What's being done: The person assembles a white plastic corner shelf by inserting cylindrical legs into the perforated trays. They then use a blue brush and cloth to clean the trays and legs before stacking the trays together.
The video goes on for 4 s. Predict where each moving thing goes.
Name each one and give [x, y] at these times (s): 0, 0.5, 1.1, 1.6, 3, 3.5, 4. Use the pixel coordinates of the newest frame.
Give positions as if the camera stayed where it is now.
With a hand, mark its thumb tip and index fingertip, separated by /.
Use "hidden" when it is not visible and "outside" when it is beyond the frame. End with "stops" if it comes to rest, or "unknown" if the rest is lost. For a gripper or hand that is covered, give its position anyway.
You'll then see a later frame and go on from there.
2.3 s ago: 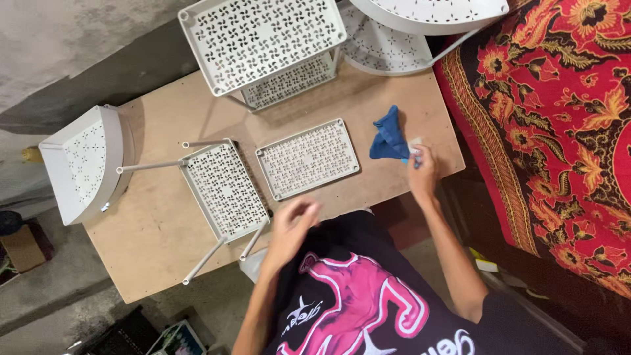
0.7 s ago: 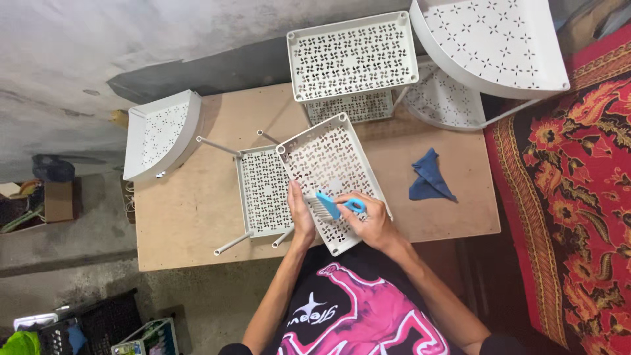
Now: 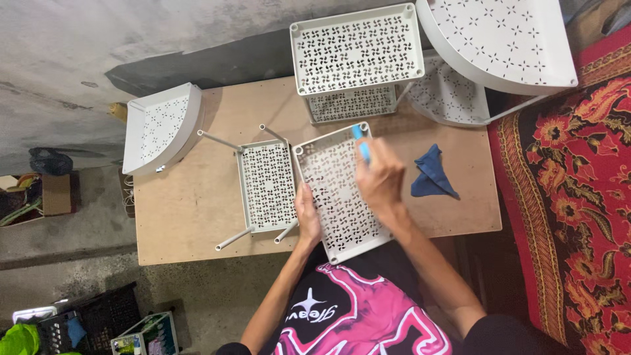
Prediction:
white rectangular perforated tray: [341, 192] [339, 195] [335, 182] [316, 167] [330, 168] [343, 171] [359, 185]
blue brush with white bristles: [362, 145] [338, 159] [327, 191] [358, 181] [331, 226] [320, 190] [328, 150]
left hand: [305, 187]/[316, 175] [305, 183]/[320, 178] [292, 178]/[307, 174] [271, 177]/[288, 161] [282, 166]/[307, 158] [290, 168]/[313, 157] [307, 171]/[328, 162]
right hand: [360, 149]/[360, 148] [337, 164]/[339, 160] [337, 193]/[336, 189] [360, 189]/[360, 188] [332, 233]/[333, 228] [323, 190]/[322, 189] [334, 149]/[330, 146]

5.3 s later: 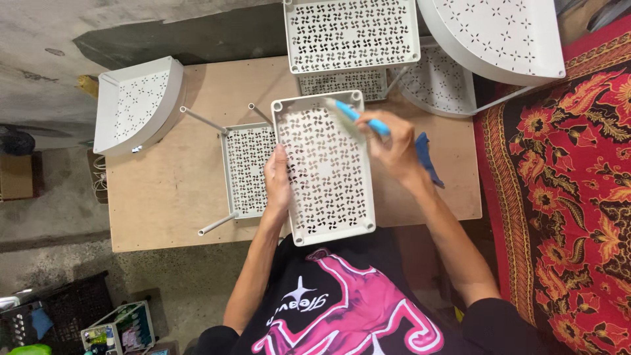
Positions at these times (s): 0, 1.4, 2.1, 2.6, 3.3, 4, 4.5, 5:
white rectangular perforated tray: [323, 168] [294, 143] [316, 150] [339, 169] [345, 179] [333, 173] [352, 150] [355, 152]
blue brush with white bristles: [353, 115] [350, 185] [339, 209] [351, 112] [332, 132] [379, 109] [355, 156] [413, 123]
left hand: [279, 148]/[299, 149] [254, 144]/[273, 141] [271, 141]/[289, 144] [294, 151]/[313, 146] [310, 155]/[324, 156] [307, 158]/[313, 163] [315, 175]/[321, 161] [313, 178]/[320, 163]
right hand: [359, 130]/[357, 125] [374, 195]/[353, 187] [353, 216]/[337, 211] [362, 127]/[352, 117] [341, 137]/[333, 134] [384, 113]/[384, 107] [362, 165]/[359, 168] [418, 122]/[418, 126]

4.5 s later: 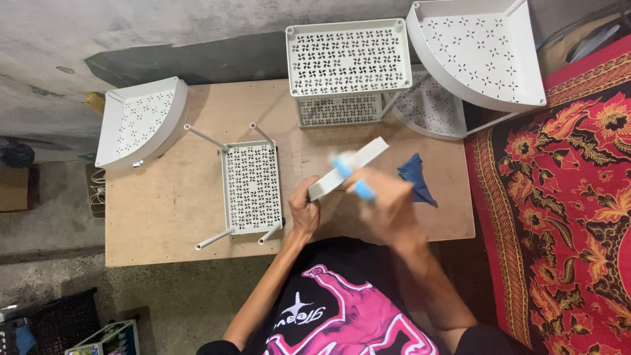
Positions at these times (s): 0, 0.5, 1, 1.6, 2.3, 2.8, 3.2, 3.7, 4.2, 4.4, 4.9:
white rectangular perforated tray: [348, 169] [351, 171] [346, 171] [357, 160] [330, 205] [313, 195] [328, 200] [327, 197] [333, 195] [337, 192] [339, 189]
blue brush with white bristles: [350, 176] [405, 145] [395, 149] [353, 175] [357, 187] [350, 255] [360, 154] [348, 200] [339, 219] [347, 125] [331, 152]
left hand: [312, 192]/[318, 179] [310, 195]/[317, 181] [308, 193]/[315, 183] [334, 186]/[335, 167] [318, 168]/[337, 176] [300, 167]/[313, 187] [313, 167]/[335, 182] [308, 168]/[333, 174] stops
right hand: [357, 184]/[353, 186] [409, 145]/[410, 149] [402, 147]/[397, 150] [336, 173]/[342, 173] [335, 165]/[335, 164] [434, 318]/[420, 329] [374, 139]/[364, 128] [369, 213]/[344, 202] [345, 218]/[335, 213] [359, 132]/[353, 127] [344, 154]/[333, 146]

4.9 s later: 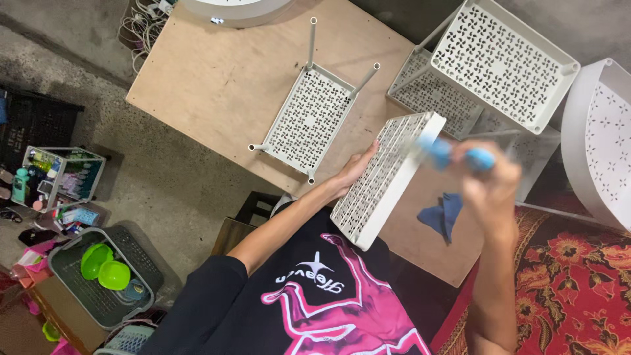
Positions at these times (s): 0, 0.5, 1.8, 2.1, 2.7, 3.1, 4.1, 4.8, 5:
white rectangular perforated tray: [387, 179] [382, 170] [409, 170] [406, 158] [425, 177] [405, 164] [410, 173] stops
blue brush with white bristles: [446, 152] [394, 208] [423, 213] [446, 211] [447, 212] [482, 214] [439, 202] [435, 203] [513, 172]
left hand: [375, 144]/[388, 157] [370, 140]/[382, 152] [371, 166]/[380, 174] [373, 174]/[354, 169] [406, 213]/[412, 169] [381, 187]/[394, 163] [391, 192]/[396, 171] [386, 189]/[393, 167] [380, 190]/[395, 167]
right hand: [456, 161]/[454, 148] [413, 214]/[405, 207] [412, 197]/[406, 199] [433, 198]/[424, 201] [438, 197]/[422, 201] [525, 226]/[490, 218] [447, 208]/[442, 210] [445, 208]/[442, 210] [528, 164]/[519, 173]

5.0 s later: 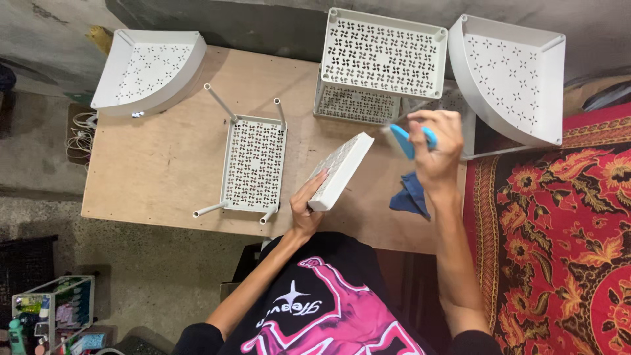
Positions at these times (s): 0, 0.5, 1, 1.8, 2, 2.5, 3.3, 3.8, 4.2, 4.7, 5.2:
white rectangular perforated tray: [339, 171] [351, 156] [372, 174] [348, 164] [349, 168] [347, 165] [335, 161] [323, 165] [325, 163] [323, 168] [327, 169]
blue brush with white bristles: [407, 139] [352, 182] [404, 178] [342, 215] [386, 165] [366, 176] [437, 145] [393, 204] [393, 209] [389, 209] [381, 214]
blue cloth: [409, 196] [409, 196] [409, 196] [409, 196] [409, 196] [409, 196] [409, 196] [409, 196] [409, 196] [409, 196] [466, 177]
left hand: [326, 198]/[326, 174] [336, 180]/[334, 155] [336, 213]/[336, 183] [328, 204]/[321, 183] [325, 202]/[321, 184] [320, 200]/[319, 183] [310, 195]/[309, 191] [276, 184]/[293, 175] [273, 182]/[288, 172] [274, 186]/[288, 178] [299, 200]/[299, 191]
right hand: [412, 127]/[415, 137] [335, 183]/[335, 180] [406, 146]/[406, 157] [341, 222]/[341, 216] [390, 154]/[384, 157] [369, 173]/[366, 176] [462, 138]/[444, 144] [400, 216]/[395, 214] [379, 222]/[382, 224] [372, 220]/[376, 225] [404, 204]/[423, 191]

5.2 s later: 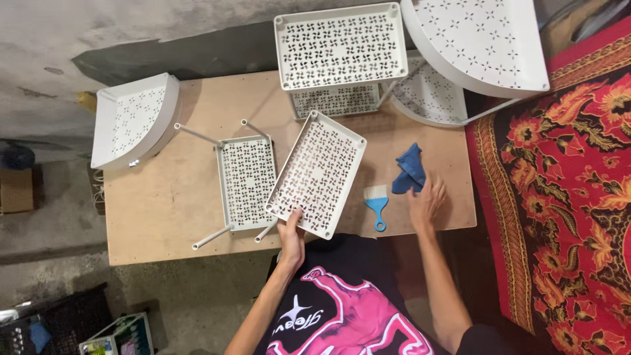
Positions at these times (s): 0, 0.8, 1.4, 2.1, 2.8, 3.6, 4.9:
white rectangular perforated tray: [317, 175] [324, 188] [327, 178] [331, 176] [344, 182] [322, 170] [321, 165]
blue cloth: [410, 171] [330, 175] [296, 187] [299, 171] [301, 212] [328, 180] [291, 204]
left hand: [295, 211]/[296, 202] [278, 205]/[289, 197] [281, 189]/[296, 186] [272, 190]/[297, 185] [278, 187]/[308, 182] [273, 194]/[292, 186] [255, 194]/[287, 179]
right hand: [409, 189]/[424, 172] [324, 200]/[324, 176] [311, 212]/[303, 179] [322, 185]/[314, 160] [321, 233]/[309, 209] [321, 204]/[336, 190] [307, 229]/[292, 198]

